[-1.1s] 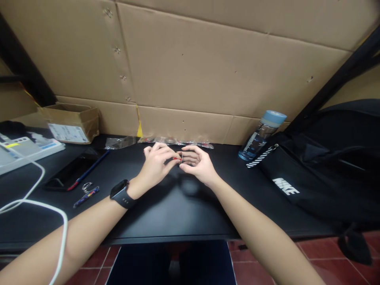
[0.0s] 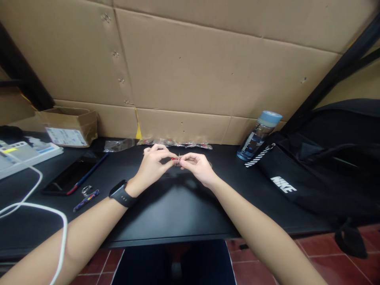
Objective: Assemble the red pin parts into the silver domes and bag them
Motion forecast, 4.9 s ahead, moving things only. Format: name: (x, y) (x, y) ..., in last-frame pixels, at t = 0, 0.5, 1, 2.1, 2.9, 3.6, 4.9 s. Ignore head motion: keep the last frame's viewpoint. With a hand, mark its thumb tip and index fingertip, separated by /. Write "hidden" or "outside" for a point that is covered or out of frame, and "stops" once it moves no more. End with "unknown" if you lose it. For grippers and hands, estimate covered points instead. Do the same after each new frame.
silver dome: (179, 161) (178, 164) (181, 168) (186, 164) stops
silver dome: (209, 164) (209, 164) hidden (205, 166) (210, 167) (212, 169) (202, 169)
red pin part: (175, 160) (180, 163) (181, 164) (186, 160) stops
red pin part: hidden (145, 154) (145, 154) (152, 155) (154, 156) (158, 159) (159, 159)
left hand: (177, 159)/(176, 161) (181, 168)/(180, 160) (177, 166)/(178, 164) (150, 155)/(148, 156) (153, 154)/(155, 156) (157, 158)/(157, 159) (157, 158)/(158, 160)
right hand: (180, 162)/(180, 162) (180, 163)/(182, 165) (185, 164)/(186, 166) (207, 170)/(202, 160) (213, 176)/(202, 164) (218, 177)/(205, 166) (209, 160)/(203, 165)

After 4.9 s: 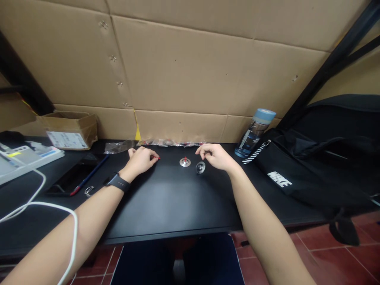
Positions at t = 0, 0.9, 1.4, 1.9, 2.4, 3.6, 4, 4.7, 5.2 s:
silver dome: (201, 167) (190, 168) (186, 168) (182, 161) (181, 161) (180, 158) stops
red pin part: (159, 158) (165, 160) (177, 169) (179, 160) (178, 161) (177, 160) (178, 160) (174, 157) (172, 156)
left hand: (157, 158)/(158, 160) (166, 160)/(166, 161) (177, 169)/(177, 169) (178, 160)/(177, 160) (178, 160)/(177, 161) (178, 159)/(179, 161) (179, 160)/(179, 161) (177, 160)/(177, 161) (176, 159)/(177, 157)
right hand: (207, 157)/(201, 163) (196, 175)/(188, 164) (190, 175)/(181, 164) (182, 171)/(178, 156) (180, 170)/(176, 156) (180, 166)/(179, 153) (180, 167)/(179, 155) (179, 169)/(177, 152) (179, 167)/(179, 149)

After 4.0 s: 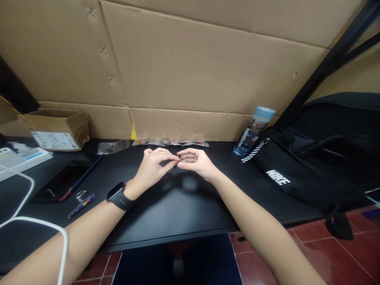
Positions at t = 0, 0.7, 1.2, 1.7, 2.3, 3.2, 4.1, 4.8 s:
silver dome: (179, 159) (178, 158) (178, 158) (177, 156) (178, 155) (176, 156) (177, 161) (175, 167)
red pin part: (177, 161) (173, 158) (170, 157) (170, 156) (174, 157) (171, 157) (172, 160) (178, 161)
left hand: (177, 160)/(178, 161) (176, 160)/(176, 161) (175, 160)/(176, 157) (175, 159)/(177, 157) (178, 158)/(179, 154) (176, 160)/(177, 155) (179, 163)/(181, 154) (179, 163)/(179, 165)
right hand: (179, 168)/(178, 155) (178, 170)/(176, 152) (178, 168)/(178, 149) (177, 168)/(179, 146) (177, 165)/(183, 154) (175, 164)/(180, 157) (180, 159)/(182, 162) (183, 159)/(182, 162)

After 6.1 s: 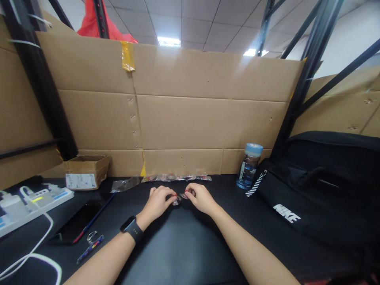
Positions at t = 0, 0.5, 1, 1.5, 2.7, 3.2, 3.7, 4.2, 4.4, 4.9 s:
silver dome: (184, 196) (182, 191) (180, 197) (179, 198) (190, 203) (182, 211) (179, 211) (175, 211) stops
silver dome: (176, 201) (181, 191) (178, 197) (178, 198) (188, 204) (178, 209) (174, 210) (171, 207) stops
red pin part: (187, 192) (185, 189) (183, 197) (183, 199) (191, 199) hidden hidden hidden hidden hidden
small clear plastic bag: (125, 184) (125, 184) (125, 184) (125, 184) (179, 210) (174, 209) (173, 210) (170, 208) (170, 208) (168, 206)
left hand: (176, 196)/(177, 198) (178, 190)/(178, 191) (178, 198)/(178, 200) (171, 200)/(174, 195) (176, 217)/(180, 200) (178, 218)/(181, 201) (172, 220)/(179, 200) (173, 221)/(179, 202) (173, 221)/(180, 202) (170, 218)/(175, 196)
right hand: (188, 194)/(187, 195) (184, 188)/(186, 190) (181, 203)/(178, 193) (178, 207)/(177, 193) (189, 212)/(186, 204) (181, 219)/(182, 209) (185, 215)/(179, 212) (179, 216)/(178, 209) (178, 215)/(177, 207) (178, 215)/(179, 212)

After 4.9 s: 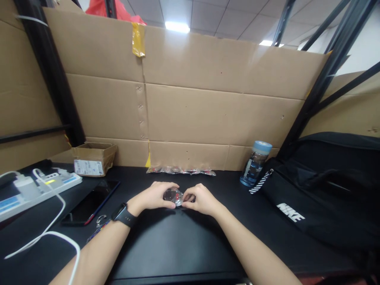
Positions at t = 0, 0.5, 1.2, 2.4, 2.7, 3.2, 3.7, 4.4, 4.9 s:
small clear plastic bag: (173, 196) (177, 194) (179, 194) (175, 190) (177, 191) (182, 190) (184, 186) (181, 189) (181, 190)
left hand: (175, 208)/(180, 188) (178, 204)/(182, 187) (177, 207)/(181, 184) (166, 189)/(172, 185) (174, 191)/(174, 189) (179, 191)/(178, 192) (179, 189)/(176, 193) (173, 193)/(184, 186) (175, 197)/(182, 187)
right hand: (183, 206)/(184, 203) (182, 203)/(185, 199) (182, 199)/(180, 192) (182, 196)/(182, 195) (186, 193)/(186, 194) (188, 191)/(188, 193) (192, 189)/(193, 192) (192, 194)/(183, 191) (188, 193)/(184, 189)

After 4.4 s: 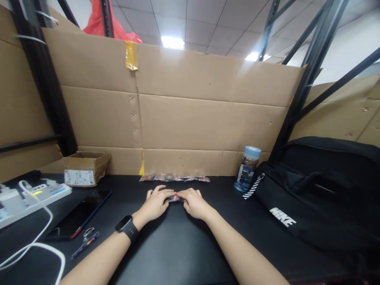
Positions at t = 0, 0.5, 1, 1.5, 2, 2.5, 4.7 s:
small clear plastic bag: (174, 197) (174, 198) (154, 175) (160, 178) stops
left hand: (165, 201)/(176, 194) (167, 206)/(175, 195) (158, 200)/(161, 189) (158, 199)/(162, 189) (163, 199)/(164, 190) (144, 258)/(151, 232) (163, 210)/(166, 198)
right hand: (185, 202)/(175, 200) (181, 201)/(176, 197) (162, 175)/(159, 174) (182, 207)/(178, 196) (246, 264)/(241, 239) (247, 267)/(243, 243) (254, 275)/(249, 246)

